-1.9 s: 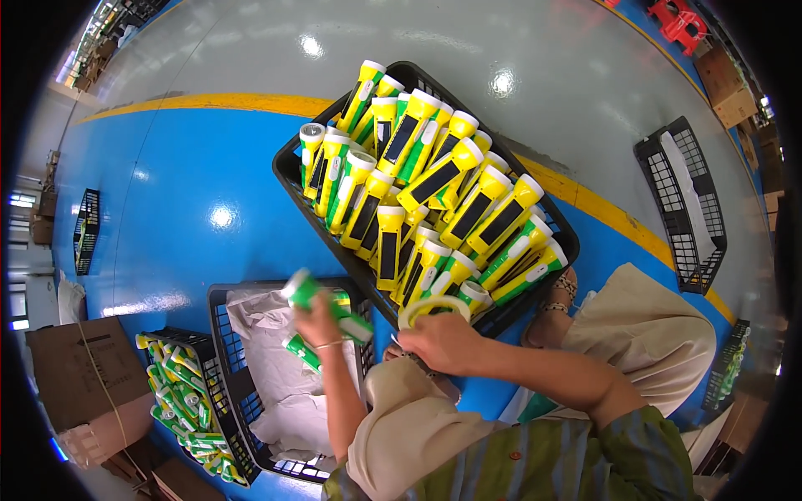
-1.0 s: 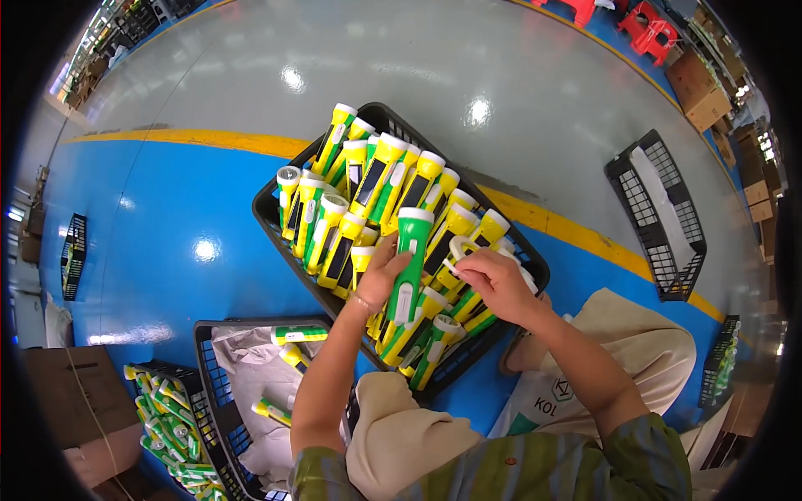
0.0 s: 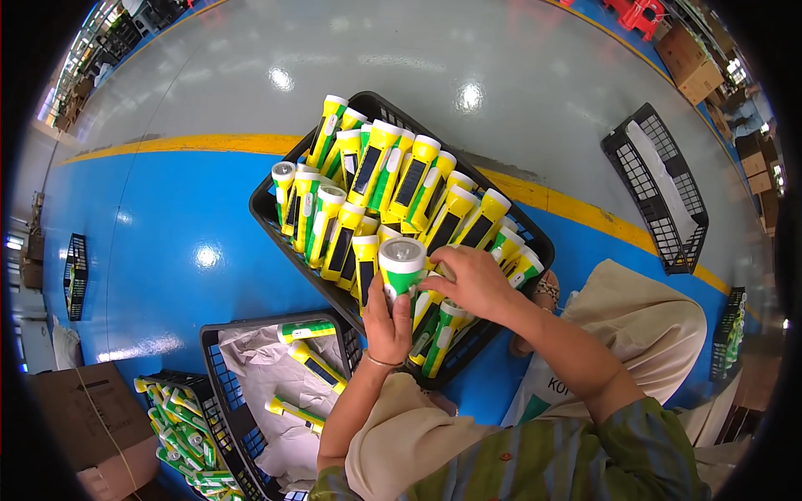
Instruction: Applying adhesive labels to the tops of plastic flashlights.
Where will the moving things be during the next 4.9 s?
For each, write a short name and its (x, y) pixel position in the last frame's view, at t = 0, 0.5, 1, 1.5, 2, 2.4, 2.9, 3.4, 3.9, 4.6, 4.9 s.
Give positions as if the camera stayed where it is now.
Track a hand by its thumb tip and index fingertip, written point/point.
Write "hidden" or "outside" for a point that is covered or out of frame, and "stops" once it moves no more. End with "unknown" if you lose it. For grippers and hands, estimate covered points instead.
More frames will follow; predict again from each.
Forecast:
roll of pale adhesive tape: (447, 266) (425, 289) (443, 288) (425, 265) (449, 256) (431, 278) (459, 267) (434, 278) (439, 279) (423, 341) (457, 277)
green and yellow flashlight: (400, 278) (384, 300) (294, 393) stops
green and yellow flashlight: (366, 269) (366, 269) (366, 269) (395, 283) (413, 272) (382, 298) (307, 374) (307, 374) (307, 374) (307, 374) hidden
green and yellow flashlight: hidden hidden hidden hidden hidden hidden (404, 299) (383, 294) (405, 297) (328, 316) (317, 368)
left hand: (408, 295)/(388, 266) (384, 298)/(368, 282) (327, 312)/(299, 305) (406, 288)/(388, 249) (416, 291)/(393, 258) (391, 301)/(374, 283) (328, 325)/(302, 321) (368, 276)/(387, 269) (414, 306)/(399, 274) (327, 311)/(318, 306) (300, 335)/(270, 333)
right hand: (428, 282)/(433, 270) (416, 321)/(419, 317) (438, 308)/(439, 305) (427, 285)/(427, 283) (428, 282)/(432, 275) (416, 311)/(419, 303) (453, 292)/(454, 289) (435, 296)/(436, 293) (426, 302)/(428, 298) (412, 358)/(415, 356) (452, 298)/(453, 294)

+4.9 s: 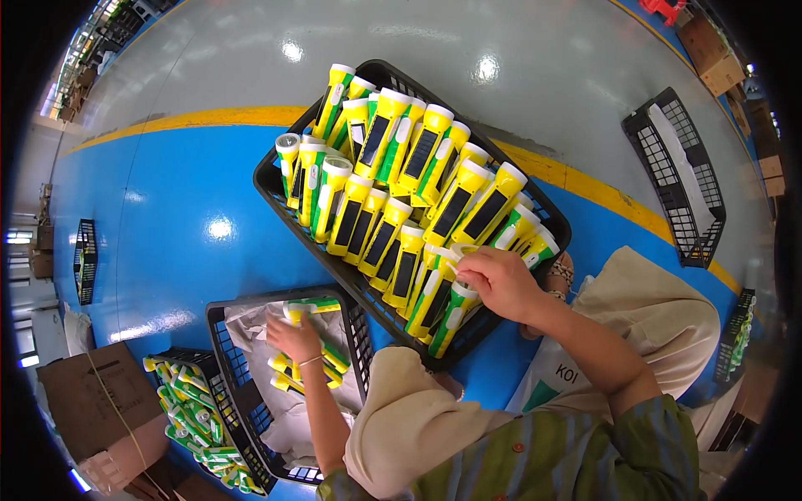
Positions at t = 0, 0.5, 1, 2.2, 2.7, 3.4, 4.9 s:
roll of pale adhesive tape: (467, 256) (448, 261) (449, 260) (455, 289) (484, 250) (461, 272) (460, 275)
green and yellow flashlight: (432, 292) (407, 290) (414, 278) (312, 349) (335, 355) stops
green and yellow flashlight: (451, 319) (451, 319) (451, 319) (451, 319) (456, 303) (419, 294) (436, 278)
left hand: (306, 311)/(275, 309) (401, 280)/(413, 262) (431, 293)/(411, 255) (309, 331)/(302, 331) (462, 323)/(450, 291) (428, 284)/(423, 255) (445, 292)/(426, 252)
right hand: (462, 278)/(462, 274) (453, 282)/(454, 277) (442, 285)/(443, 283) (454, 314)/(449, 313) (485, 269)/(484, 266) (466, 288)/(451, 250) (457, 290)/(465, 240)

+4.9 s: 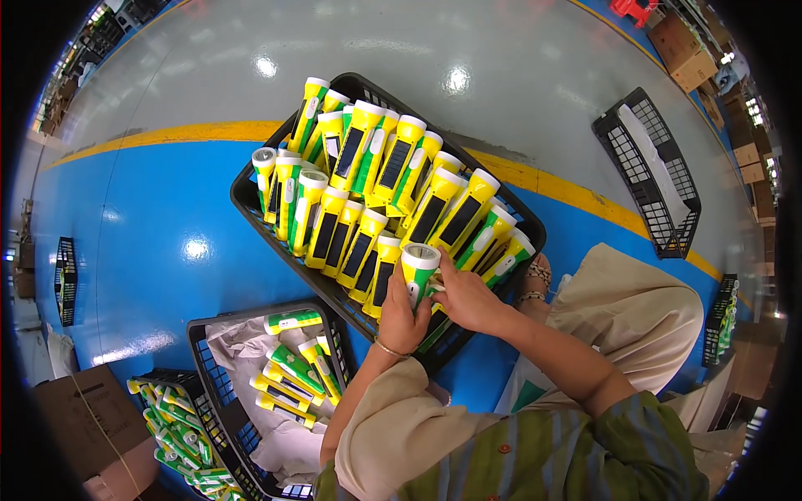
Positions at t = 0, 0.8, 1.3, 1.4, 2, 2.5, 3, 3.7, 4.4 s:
roll of pale adhesive tape: (439, 282) (437, 284) (457, 276) (457, 279) (444, 286) (448, 275) (449, 277) (427, 257) (436, 270)
green and yellow flashlight: (417, 281) (409, 292) (380, 293) (381, 292) (408, 297) (399, 302) (293, 363) (286, 374) (286, 374)
green and yellow flashlight: (306, 210) (306, 210) (306, 210) (306, 210) (306, 210) (306, 210) (306, 210) (389, 288) (405, 279)
left hand: (425, 299)/(404, 260) (413, 295)/(396, 269) (389, 287)/(380, 264) (387, 286)/(376, 263) (411, 302)/(394, 267) (409, 308)/(393, 285) (288, 327)/(256, 321) (371, 274)/(389, 255) (415, 292)/(389, 254)
right hand: (436, 297)/(442, 247) (436, 294)/(431, 274) (452, 292)/(455, 290) (450, 294)/(451, 295) (432, 299)/(439, 301) (424, 308)/(429, 301) (431, 314)/(436, 310) (424, 279)/(423, 276) (422, 293)/(426, 289)

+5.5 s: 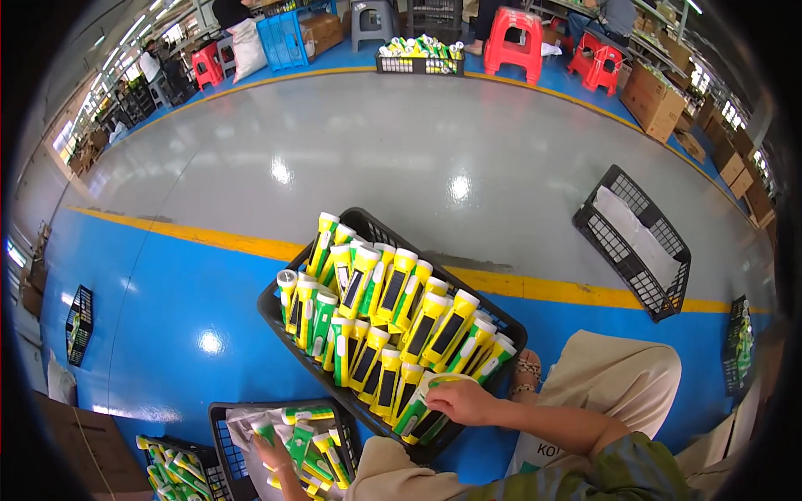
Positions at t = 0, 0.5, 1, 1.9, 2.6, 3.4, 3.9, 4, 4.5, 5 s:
roll of pale adhesive tape: (451, 385) (478, 322) (593, 245) (483, 385) (447, 352) (452, 362) (468, 347) (470, 345) (460, 362) (460, 378)
green and yellow flashlight: (272, 446) (267, 462) stops
green and yellow flashlight: (357, 282) (357, 282) (357, 282) (357, 282) (382, 374) (428, 374) (433, 376) (435, 374) (427, 393) (300, 427)
left hand: (272, 433)/(252, 429) (380, 423)/(348, 407) (393, 427)/(348, 409) (290, 401)/(281, 384) (366, 378)/(375, 358) (445, 393)/(408, 369) (441, 389)/(418, 375) (446, 390)/(422, 375) (437, 389)/(413, 374) (282, 415)/(292, 410)
right hand: (431, 408)/(431, 405) (468, 348)/(469, 342) (598, 263)/(600, 260) (502, 421)/(496, 417) (455, 362)/(455, 361) (450, 383)/(449, 382) (449, 379)/(453, 369) (450, 376)/(453, 366) (452, 390)/(449, 383) (471, 402)/(469, 399)

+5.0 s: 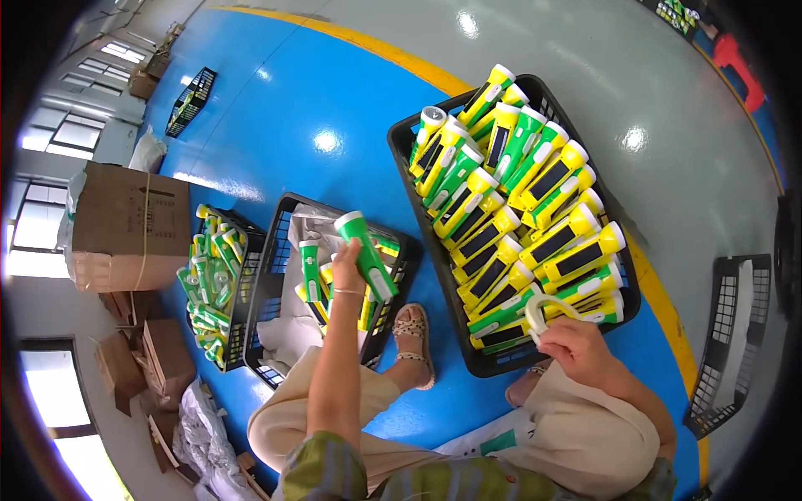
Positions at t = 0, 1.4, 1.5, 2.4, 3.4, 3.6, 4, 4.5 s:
roll of pale adhesive tape: (551, 317) (565, 300) (565, 302) (559, 315) (572, 286) (580, 289) (573, 289) (594, 288)
green and yellow flashlight: (366, 256) (379, 277) stops
green and yellow flashlight: hidden (524, 308) (525, 309) (371, 313) stops
green and yellow flashlight: (464, 202) (464, 202) (464, 202) (464, 202) (540, 289) (539, 289) (537, 292) (543, 296)
left hand: (356, 235)/(369, 235) (521, 329)/(514, 277) (522, 327)/(515, 276) (417, 236)/(401, 215) (539, 306)/(536, 260) (538, 304)/(535, 265) (535, 318)/(536, 264) (539, 313)/(536, 274)
right hand: (541, 348)/(542, 344) (537, 322)/(542, 313) (535, 326)/(540, 315) (543, 338)/(544, 334) (553, 305)/(556, 304) (561, 300)/(566, 299) (555, 310)/(560, 305) (552, 307)/(562, 301)

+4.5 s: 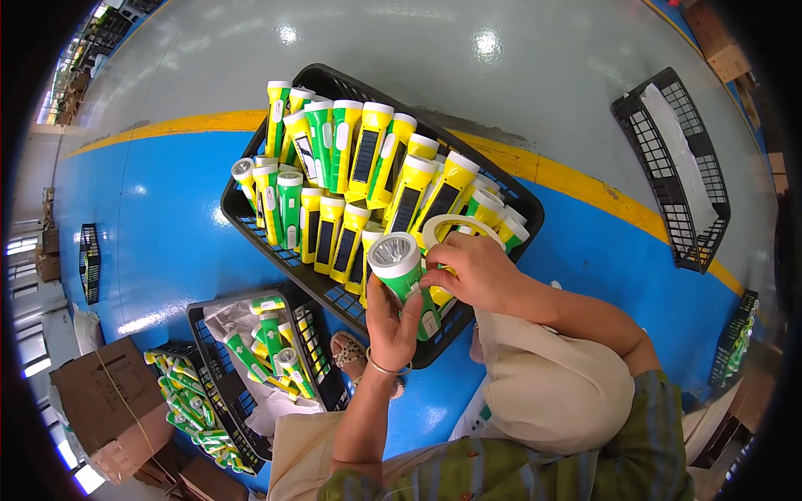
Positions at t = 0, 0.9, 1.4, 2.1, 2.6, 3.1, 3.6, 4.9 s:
roll of pale adhesive tape: (461, 235) (466, 236) (464, 214) (453, 242) (461, 243) (450, 280) (470, 212) (466, 235)
green and yellow flashlight: (409, 197) (409, 197) (389, 224) (413, 264) (421, 269) (302, 307) (276, 334) hidden
green and yellow flashlight: (445, 194) (445, 194) (445, 194) (445, 194) (445, 194) (445, 194) (445, 194) (427, 278)
left hand: (416, 296)/(390, 262) (289, 290)/(261, 286) (387, 218)/(379, 198) (436, 289)/(388, 237) (434, 291)/(400, 245) (302, 294)/(286, 291) (401, 239)/(376, 205) (441, 289)/(423, 251)
right hand: (426, 283)/(435, 269) (450, 274)/(451, 270) (453, 250)/(454, 246) (437, 279)/(435, 275) (438, 284)/(444, 267) (433, 321)/(437, 317) (463, 246)/(467, 239) (447, 279)/(453, 259)

